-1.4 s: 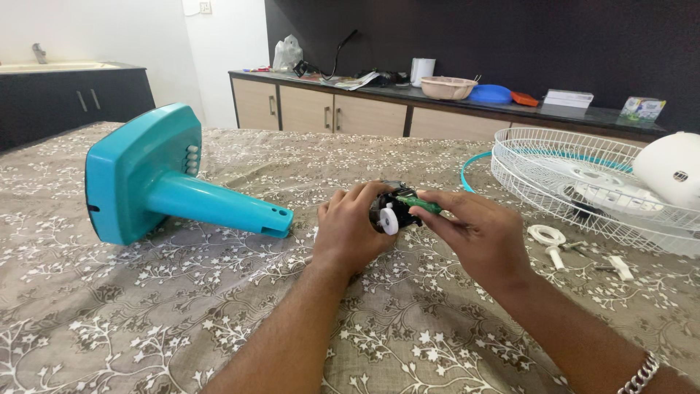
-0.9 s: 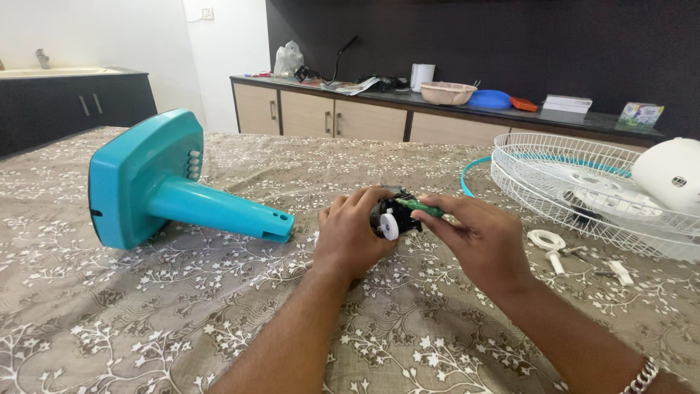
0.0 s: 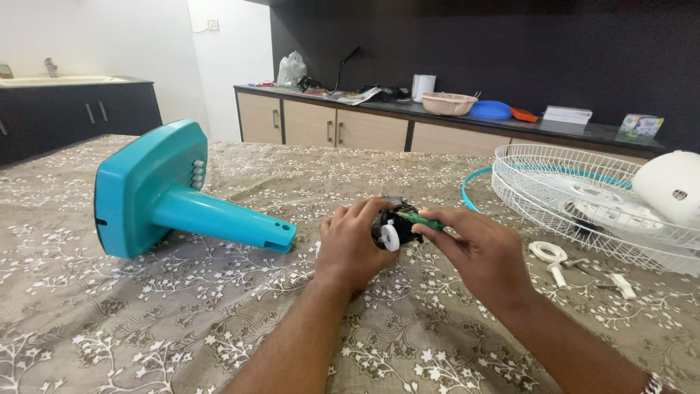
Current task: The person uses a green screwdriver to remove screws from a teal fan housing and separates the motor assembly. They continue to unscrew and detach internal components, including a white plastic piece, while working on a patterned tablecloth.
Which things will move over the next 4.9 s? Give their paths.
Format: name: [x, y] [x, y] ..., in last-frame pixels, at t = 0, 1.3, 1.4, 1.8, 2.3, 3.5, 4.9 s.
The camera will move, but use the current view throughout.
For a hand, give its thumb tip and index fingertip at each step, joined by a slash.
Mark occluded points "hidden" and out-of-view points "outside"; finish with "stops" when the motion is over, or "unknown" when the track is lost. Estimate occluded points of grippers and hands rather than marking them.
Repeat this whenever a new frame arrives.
green screwdriver: [421, 221] [402, 218] [405, 218] [412, 216] [405, 216] [417, 220] [417, 225]
right hand: [421, 235]/[421, 212] [406, 249]/[402, 223] [412, 246]/[403, 225] [418, 238]/[410, 221] [416, 240]/[406, 221] [419, 232]/[417, 208] [416, 237]/[423, 210]

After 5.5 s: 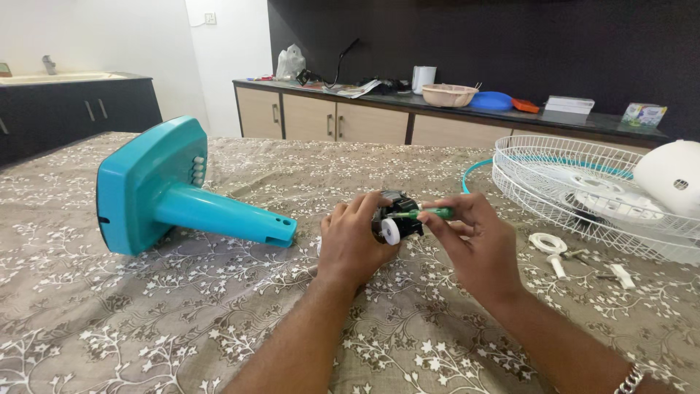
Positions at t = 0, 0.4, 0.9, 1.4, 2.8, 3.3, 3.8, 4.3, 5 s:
green screwdriver: [427, 213] [427, 214] [441, 204] [467, 231] [446, 203] [428, 201] [468, 187] [561, 211] [574, 252]
fan motor assembly with white plastic parts: [394, 218] [395, 218] [395, 218] [395, 216] [412, 225] [411, 227] [414, 224] stops
left hand: [399, 245]/[385, 202] [400, 245]/[387, 199] [400, 245]/[381, 196] [401, 245]/[391, 191] [402, 245]/[413, 196] [405, 246]/[412, 195] [402, 246]/[412, 201] [404, 244]/[412, 211] [406, 246]/[410, 210]
right hand: [428, 219]/[437, 211] [429, 218]/[442, 210] [454, 197]/[460, 190] [473, 192]/[459, 197] [418, 219]/[440, 214] [419, 223]/[426, 208] [458, 210]/[476, 208] [538, 221]/[549, 236] [552, 275]/[562, 274]

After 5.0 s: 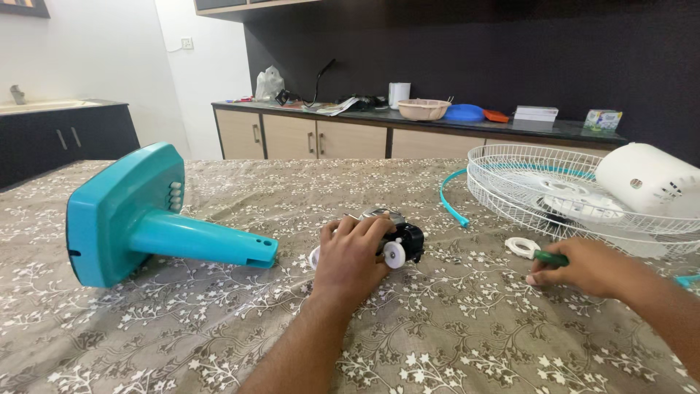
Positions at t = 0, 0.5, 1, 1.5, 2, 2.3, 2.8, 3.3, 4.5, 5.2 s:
green screwdriver: [550, 258] [505, 251] [491, 227] [420, 246] [416, 252] [423, 246] [433, 239] [427, 247] hidden [421, 261]
fan motor assembly with white plastic parts: [395, 238] [395, 237] [389, 239] [378, 238] [372, 237] [376, 233] [379, 234] [379, 240] [382, 228] [369, 224]
left hand: [388, 262]/[390, 227] [386, 260]/[391, 227] [389, 273]/[359, 210] [383, 277]/[347, 217] [351, 268]/[333, 209] [355, 241]/[329, 218] [360, 264]/[348, 212] [357, 259]/[345, 229] [346, 226]/[311, 218] [347, 207]/[350, 206]
right hand: [531, 282]/[541, 280] [492, 269]/[507, 275] [467, 239]/[473, 247] [387, 265]/[415, 229] [387, 251]/[404, 227] [402, 239]/[411, 221] [422, 228]/[419, 225] [397, 243]/[410, 230] [418, 208]/[409, 229] [408, 206]/[392, 240]

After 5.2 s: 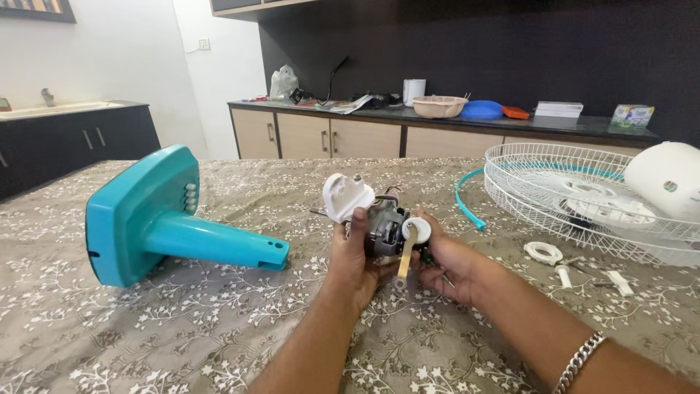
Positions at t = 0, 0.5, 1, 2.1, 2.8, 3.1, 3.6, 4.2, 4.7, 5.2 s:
green screwdriver: [435, 266] [422, 238] [431, 241] [431, 234] [445, 215] [445, 223] [447, 224] [442, 225] [415, 229] [421, 231]
fan motor assembly with white plastic parts: [381, 227] [370, 222] [372, 231] [374, 236] stops
flat brass link arm: [406, 257] [397, 243] [400, 260] [401, 268] [415, 274] [413, 276] stops
left hand: [358, 210]/[361, 208] [348, 209]/[334, 205] [377, 218]/[344, 210] [386, 221]/[347, 218] [392, 228]/[349, 220] [387, 227]/[347, 218] [384, 229]/[347, 216] [384, 231]/[347, 217] [373, 228]/[353, 222] [377, 230]/[350, 218]
right hand: [421, 209]/[405, 244] [424, 207]/[421, 251] [394, 246]/[411, 249] [424, 239]/[415, 243] [441, 221]/[437, 216] [436, 227]/[433, 222] [431, 231]/[437, 225] [424, 233]/[433, 226] [404, 244]/[410, 208] [418, 239]/[415, 218]

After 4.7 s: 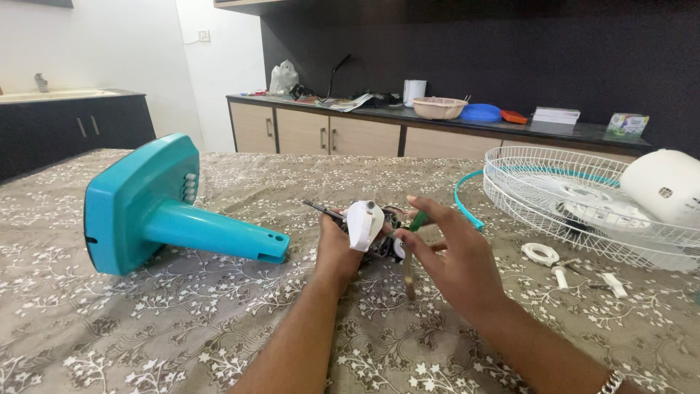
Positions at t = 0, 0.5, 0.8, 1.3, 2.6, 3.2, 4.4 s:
green screwdriver: [418, 221] [424, 223] [425, 221] [426, 225] [426, 223] [436, 221] [425, 242]
left hand: [374, 220]/[354, 213] [378, 222]/[352, 210] [376, 220]/[350, 210] [374, 216]/[354, 211] [364, 213]/[352, 207] [366, 211]/[351, 207] [336, 205]/[377, 206]
right hand: [406, 235]/[414, 200] [420, 231]/[418, 210] [415, 228]/[417, 202] [431, 232]/[428, 217] [413, 231]/[420, 203] [422, 228]/[428, 203] [398, 248]/[411, 247]

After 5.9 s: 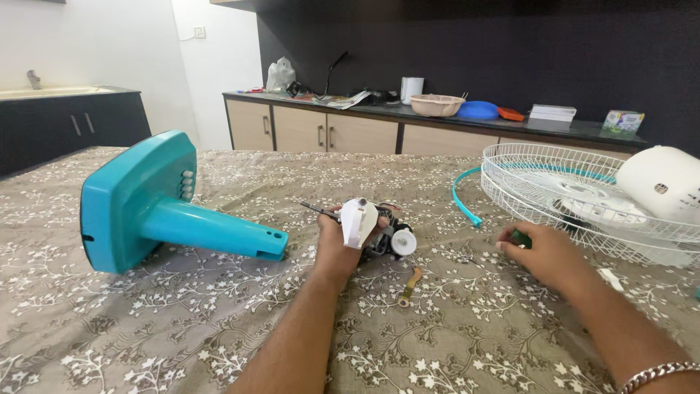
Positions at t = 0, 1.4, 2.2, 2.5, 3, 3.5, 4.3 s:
green screwdriver: [520, 238] [442, 259] [554, 220] [535, 242] [488, 253] [466, 245] [425, 267]
flat brass link arm: [410, 287] [411, 291] [520, 228] [505, 238] hidden hidden [507, 249]
left hand: [334, 207]/[375, 209] [342, 204]/[368, 204] [333, 205]/[373, 206] [333, 206]/[372, 206] [334, 206]/[371, 205] [345, 206]/[361, 206] [378, 232]/[358, 214]
right hand: [499, 249]/[502, 240] [413, 287]/[422, 265] [530, 230]/[537, 232] [507, 257]/[519, 254] [461, 269]/[468, 264] [440, 252]/[443, 247] [401, 273]/[409, 232]

